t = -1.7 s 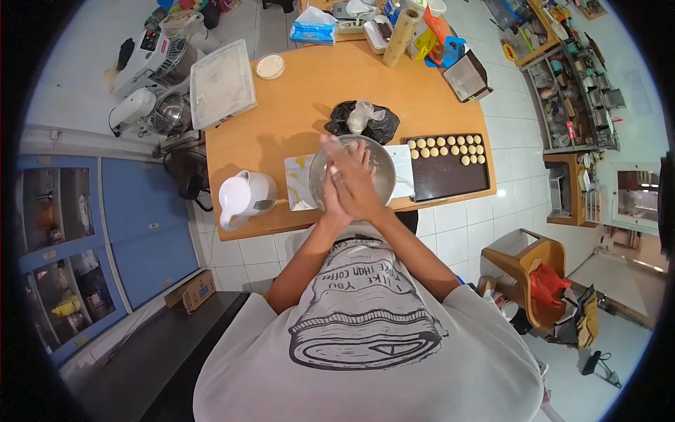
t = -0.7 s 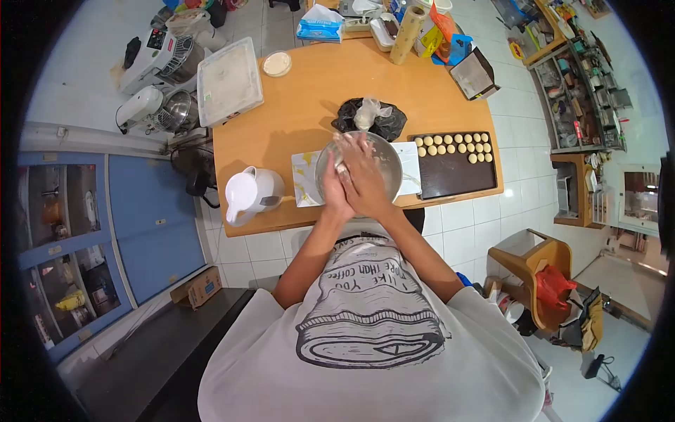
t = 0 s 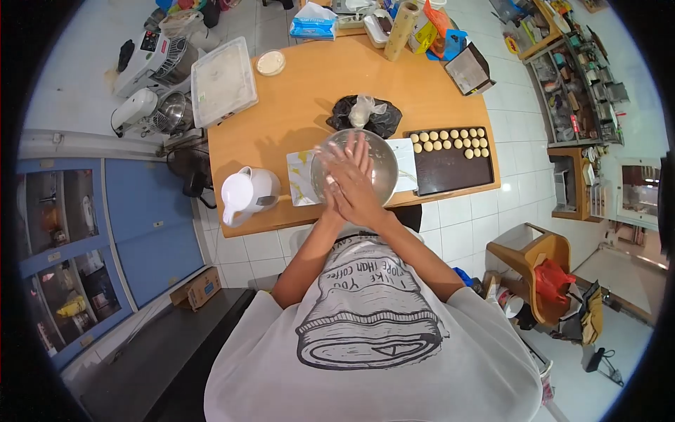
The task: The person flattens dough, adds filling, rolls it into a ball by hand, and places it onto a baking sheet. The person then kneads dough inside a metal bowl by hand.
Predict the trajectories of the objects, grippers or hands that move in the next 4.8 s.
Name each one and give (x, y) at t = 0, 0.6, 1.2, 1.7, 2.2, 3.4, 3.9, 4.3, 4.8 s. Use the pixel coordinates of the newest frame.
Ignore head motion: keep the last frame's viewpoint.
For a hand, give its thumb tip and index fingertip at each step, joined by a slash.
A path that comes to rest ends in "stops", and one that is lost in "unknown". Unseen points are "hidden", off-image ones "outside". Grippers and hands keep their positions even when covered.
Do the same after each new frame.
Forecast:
small round dough ball: hidden hidden hidden hidden (383, 163) (468, 167) (457, 155) stops
left hand: (327, 153)/(351, 130) (348, 149)/(369, 132) (347, 152)/(369, 134) (353, 150)/(379, 132) (352, 128)/(391, 112) (473, 163)/(471, 162) (467, 155)/(460, 152) stops
right hand: (334, 183)/(324, 157) (351, 180)/(341, 151) (358, 174)/(360, 141) (366, 155)/(363, 122) (401, 157)/(395, 132) (474, 165)/(471, 163) (464, 159)/(462, 156) (466, 160)/(465, 154) (468, 160)/(469, 152)

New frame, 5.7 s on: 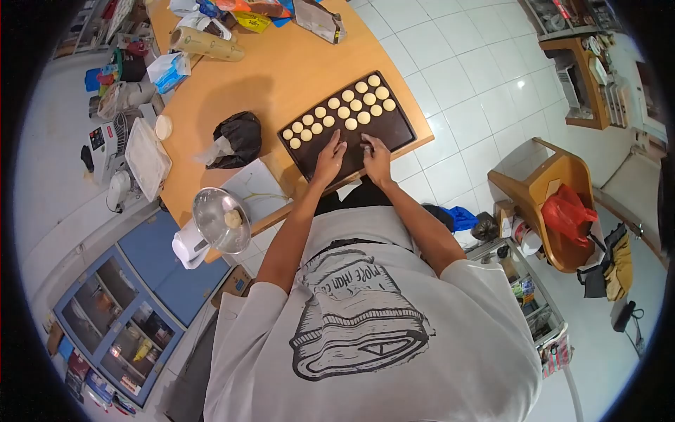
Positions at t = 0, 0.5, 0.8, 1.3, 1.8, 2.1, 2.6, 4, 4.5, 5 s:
left hand: (346, 144)/(339, 132) (293, 179)/(302, 167) (196, 209)/(201, 198) (193, 222)/(190, 213) (192, 216)/(193, 208) stops
right hand: (368, 147)/(365, 134) (347, 142)/(340, 135) (223, 198)/(219, 193) (217, 222)/(223, 214) (211, 213)/(221, 211) (211, 209)/(219, 207) (226, 230)/(213, 220) (202, 213)/(213, 210) (207, 211)/(214, 209) (217, 227)/(213, 220)

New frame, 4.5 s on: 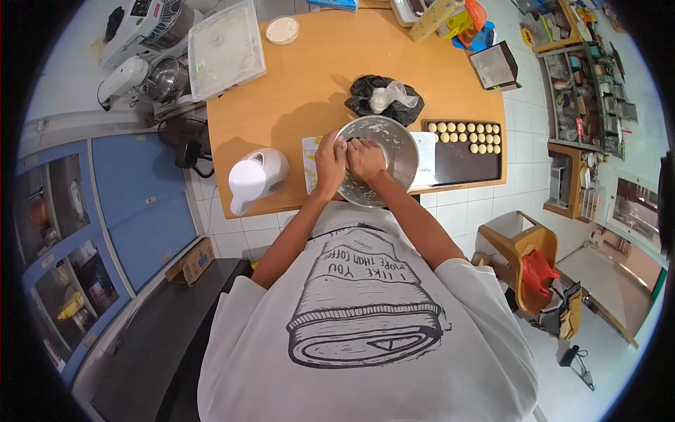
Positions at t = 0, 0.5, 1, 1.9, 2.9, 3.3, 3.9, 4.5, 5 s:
right hand: (344, 148)/(350, 151) (361, 172)/(360, 161) (373, 160)/(368, 143) (353, 156)/(360, 157) (368, 176)/(364, 159) (365, 161)/(364, 150) (345, 158)/(353, 160) (342, 143)/(349, 151) (365, 170)/(364, 151)

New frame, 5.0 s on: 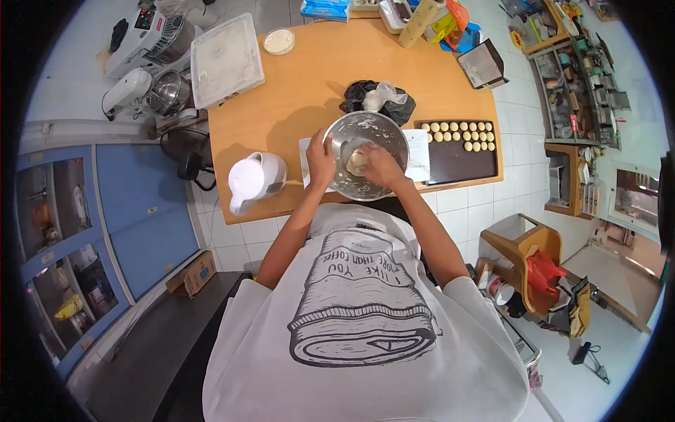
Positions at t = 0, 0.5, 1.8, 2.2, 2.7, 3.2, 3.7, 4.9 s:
left hand: (331, 133)/(330, 128) (332, 136)/(332, 131) (335, 135)/(335, 129) (343, 140)/(337, 124) (334, 152)/(333, 134) (359, 162)/(362, 147) (359, 176)/(362, 156) (333, 149)/(339, 128)
right hand: (360, 168)/(359, 149) (350, 153)/(356, 151) (359, 131)/(353, 142) (368, 163)/(367, 145) (369, 167)/(367, 148) (374, 174)/(369, 153) (375, 175)/(369, 152) (366, 165)/(365, 141)

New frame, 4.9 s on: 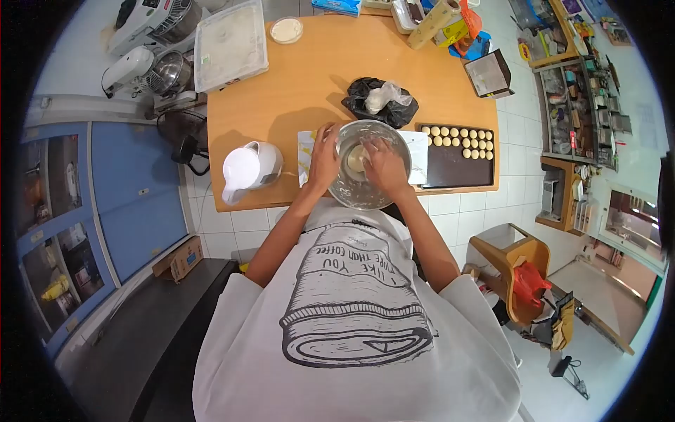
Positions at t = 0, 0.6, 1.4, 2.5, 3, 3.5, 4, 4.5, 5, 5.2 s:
large lump of dough: (358, 158) (356, 178) (353, 172) (357, 173) (362, 171) (364, 167) (363, 169) (360, 167) (365, 175) (369, 160)
right hand: (364, 164)/(365, 139) (353, 160)/(359, 162) (342, 143)/(348, 143) (361, 127)/(352, 143) (348, 132)/(346, 144) (388, 126)/(365, 141) (358, 134)/(355, 141) (362, 165)/(360, 159) (370, 176)/(358, 157) (370, 161)/(372, 142)

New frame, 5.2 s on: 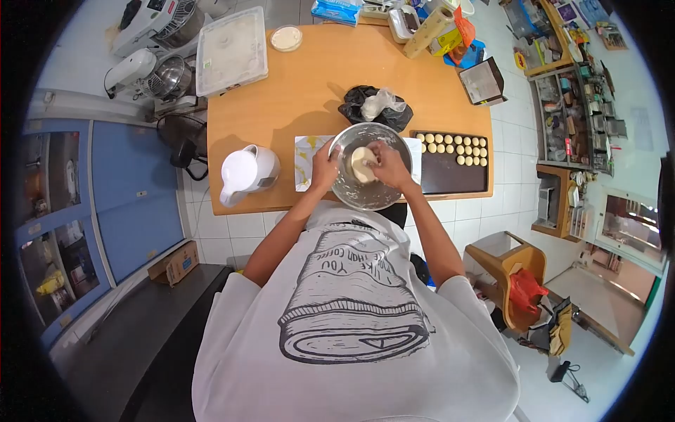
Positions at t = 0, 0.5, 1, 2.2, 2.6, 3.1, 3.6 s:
large lump of dough: (364, 165) (365, 179) (362, 180) (374, 175) (376, 174) (364, 175) (363, 175)
right hand: (364, 166)/(367, 148) (373, 158)/(380, 154) (351, 148)/(355, 146) (346, 146)/(344, 151) (345, 144)/(344, 150) (358, 139)/(360, 140) (348, 142)/(353, 146)

